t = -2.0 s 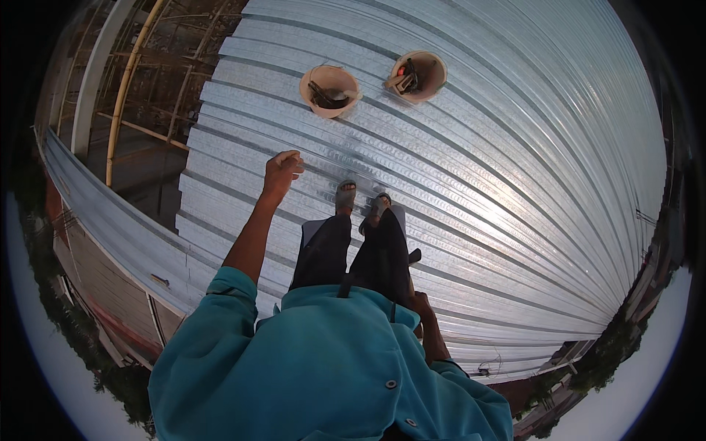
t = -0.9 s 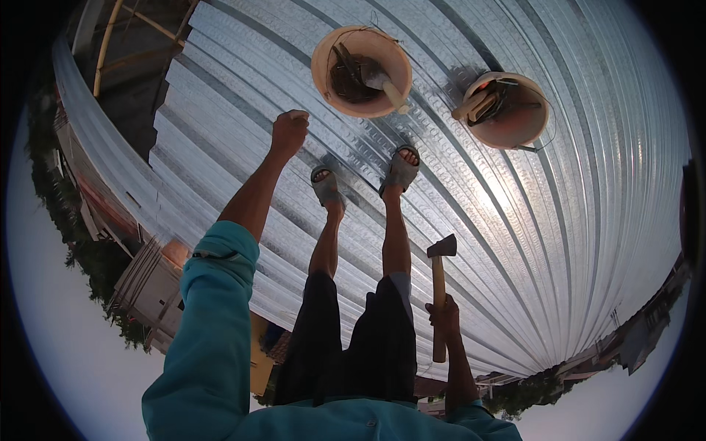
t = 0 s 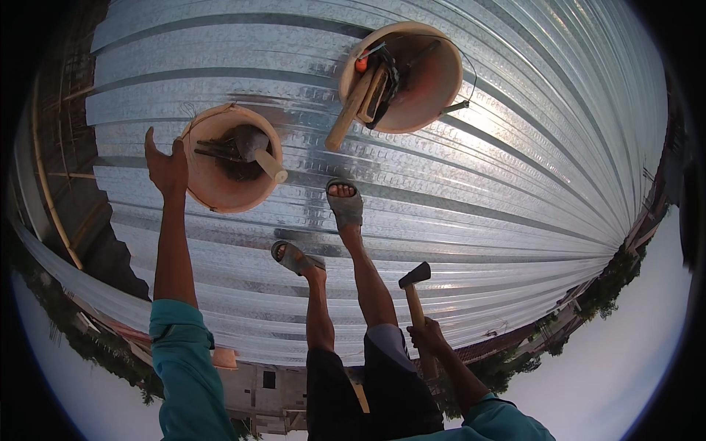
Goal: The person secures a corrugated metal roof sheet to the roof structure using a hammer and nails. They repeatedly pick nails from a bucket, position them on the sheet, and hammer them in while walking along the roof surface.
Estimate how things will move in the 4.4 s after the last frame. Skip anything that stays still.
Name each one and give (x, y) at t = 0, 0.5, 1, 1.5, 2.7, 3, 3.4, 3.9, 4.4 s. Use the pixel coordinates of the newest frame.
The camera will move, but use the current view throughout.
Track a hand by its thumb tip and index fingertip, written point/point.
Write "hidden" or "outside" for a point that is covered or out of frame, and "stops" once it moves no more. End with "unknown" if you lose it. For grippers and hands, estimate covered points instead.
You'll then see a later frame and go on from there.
wooden-handled hatchet: (417, 312) (396, 320) (391, 320) (415, 303) (431, 286) (425, 292) (425, 290) (433, 281) (430, 278)
long wooden-handled hammer: (350, 110) (365, 100) (430, 111) (435, 102) (393, 114) stops
trowel with pale wooden handle: (263, 158) (263, 158) (263, 158) (263, 158) (219, 133) (234, 119) stops
dark metal chisel: (215, 153) (215, 153) (215, 153) (215, 153) (219, 153) (219, 154) (256, 145) (251, 125) (251, 125)
left hand: (176, 138)/(151, 128) (363, 122)/(346, 118) (451, 158)/(423, 129) (470, 154)/(452, 128) (191, 147)/(199, 137) (229, 157)/(230, 153) (269, 162)/(257, 142) (266, 144)/(257, 135) (288, 158)/(289, 154)
right hand: (408, 327)/(414, 328) (387, 334)/(390, 334) (385, 336)/(387, 337) (406, 313)/(409, 314) (422, 297)/(428, 297) (419, 304)/(424, 303) (417, 301)/(422, 300) (426, 295)/(433, 294) (425, 292)/(431, 290)

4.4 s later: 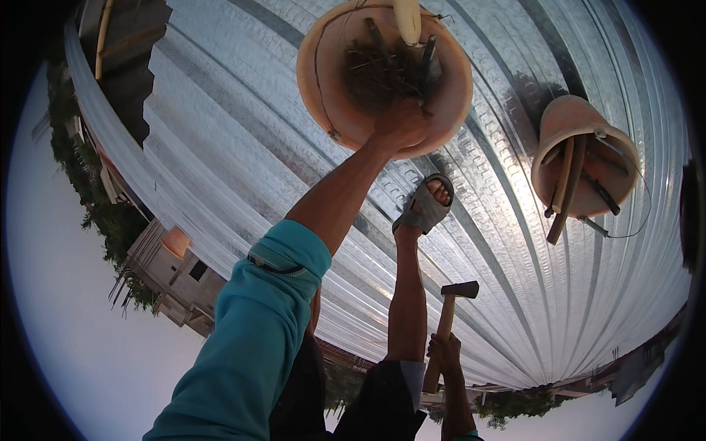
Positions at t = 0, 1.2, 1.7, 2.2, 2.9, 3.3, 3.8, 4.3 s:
left hand: (420, 120)/(419, 114) (378, 88)/(379, 86) (393, 96)/(398, 88) (389, 98)/(390, 94) (373, 93)/(375, 87) (376, 93)/(362, 87) (365, 79)/(368, 76) (383, 89)/(380, 85)

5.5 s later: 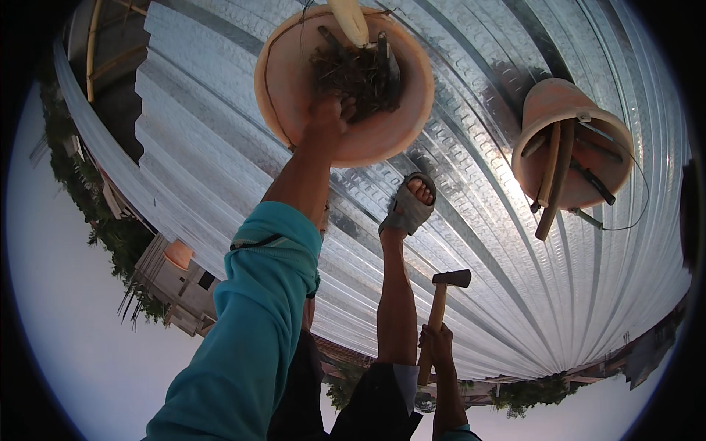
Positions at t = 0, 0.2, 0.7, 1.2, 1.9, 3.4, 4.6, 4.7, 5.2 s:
wooden-handled hatchet: (436, 318) (435, 316) (437, 317) (437, 318) (440, 319) (150, 376) (145, 346) (151, 349) (154, 338)
handful of nails: (344, 108) (340, 109) (328, 99) (325, 100) (343, 99) (174, 376) (155, 353) (159, 354) (185, 351)
left hand: (336, 90)/(339, 88) (333, 92)/(337, 89) (333, 89)/(330, 82) (335, 89)/(327, 80) (361, 98)/(350, 79) (190, 387)/(187, 379) (155, 354)/(155, 351) (159, 355)/(159, 352) (185, 353)/(185, 349)
right hand: (424, 326)/(427, 328) (422, 325)/(426, 326) (425, 326)/(429, 328) (425, 326)/(428, 327) (427, 328)/(431, 328) (175, 393)/(169, 382) (149, 354)/(147, 347) (154, 358)/(153, 350) (157, 344)/(156, 338)

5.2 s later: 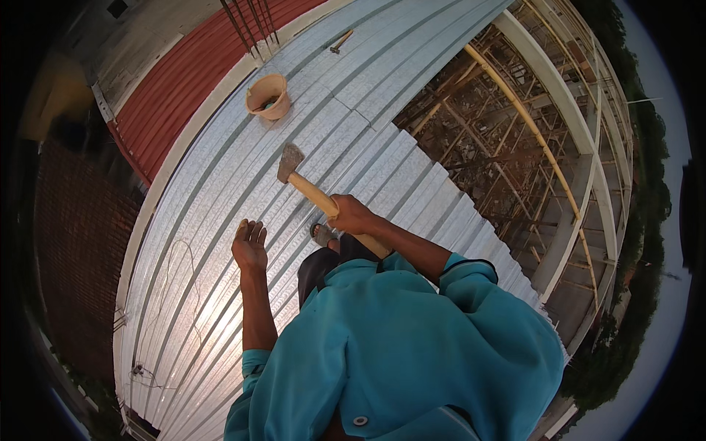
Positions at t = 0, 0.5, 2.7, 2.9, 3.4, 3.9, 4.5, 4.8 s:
wooden-handled hatchet: (323, 200) (328, 143) (335, 113) (340, 109) (347, 114) (352, 124) (332, 123) (319, 116)
handful of nails: (249, 227) (227, 168) (293, 119) (294, 116) (324, 56) (351, 27) (363, 44) (360, 51)
left hand: (241, 225)/(246, 220) (220, 164)/(225, 163) (294, 116)/(296, 121) (296, 113)/(297, 117) (322, 53)/(325, 56) (353, 25)/(353, 28) (367, 45)/(365, 48) (363, 53)/(360, 55)
right hand: (330, 221)/(330, 210) (325, 158)/(329, 154) (331, 115)/(343, 109) (336, 110)/(347, 104) (344, 115)/(353, 112) (346, 121)/(357, 126) (328, 118)/(334, 128) (319, 111)/(320, 123)

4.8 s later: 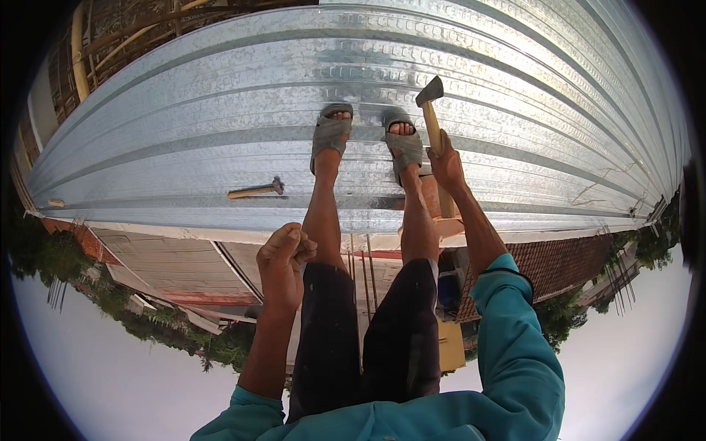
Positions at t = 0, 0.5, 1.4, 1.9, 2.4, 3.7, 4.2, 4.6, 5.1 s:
wooden-handled hatchet: (436, 141) (430, 189) (391, 226) (382, 175) (394, 146) (400, 165) (406, 175) (446, 154) (446, 204)
handful of nails: (300, 244) (292, 227) (317, 232) (306, 162) (330, 114) (374, 150) (339, 100) stops
left hand: (294, 234)/(301, 227) (296, 214)/(301, 201) (323, 230)/(322, 217) (314, 156)/(311, 149) (332, 114)/(332, 110) (377, 152)/(386, 140) (342, 108)/(345, 99) (346, 108)/(346, 102) (343, 108)/(343, 105)
right hand: (430, 151)/(442, 131) (421, 201)/(439, 184) (380, 237)/(396, 225) (370, 181)/(376, 183) (378, 147)/(383, 149) (385, 168)/(392, 165) (386, 182)/(396, 180) (424, 167)/(432, 164) (449, 220)/(453, 211)

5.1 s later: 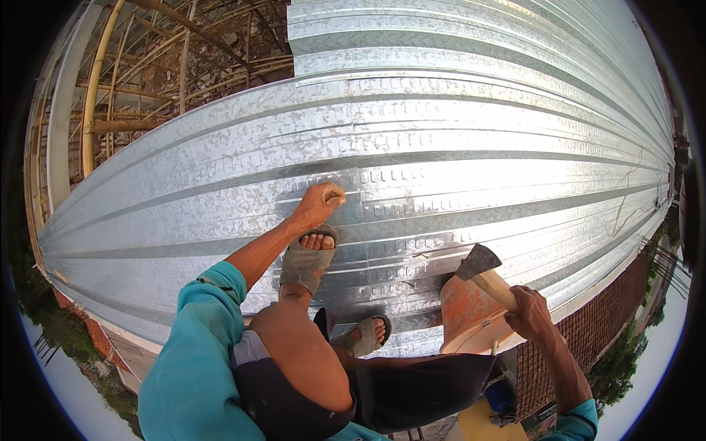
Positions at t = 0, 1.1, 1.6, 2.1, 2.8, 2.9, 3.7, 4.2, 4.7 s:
wooden-handled hatchet: (499, 291) (555, 263) (465, 232) (416, 242) (393, 233) (392, 229) (391, 255) (396, 240) (449, 216)
handful of nails: (334, 196) (342, 197) (350, 215) (352, 224) (355, 221) (355, 219) (356, 222) stops
left hand: (341, 202)/(341, 199) (348, 206)/(351, 202) (348, 217)/(351, 218) (348, 225)/(351, 225) (349, 224)/(349, 224) (349, 224)/(349, 223) (349, 224)/(350, 224) (348, 225)/(349, 224) (350, 230)/(356, 226)
right hand: (507, 309)/(510, 296) (559, 289)/(562, 276) (475, 242)/(478, 228) (429, 248)/(419, 227) (394, 243)/(398, 223) (395, 242)/(398, 222) (393, 250)/(396, 231) (398, 248)/(405, 230) (444, 227)/(456, 214)

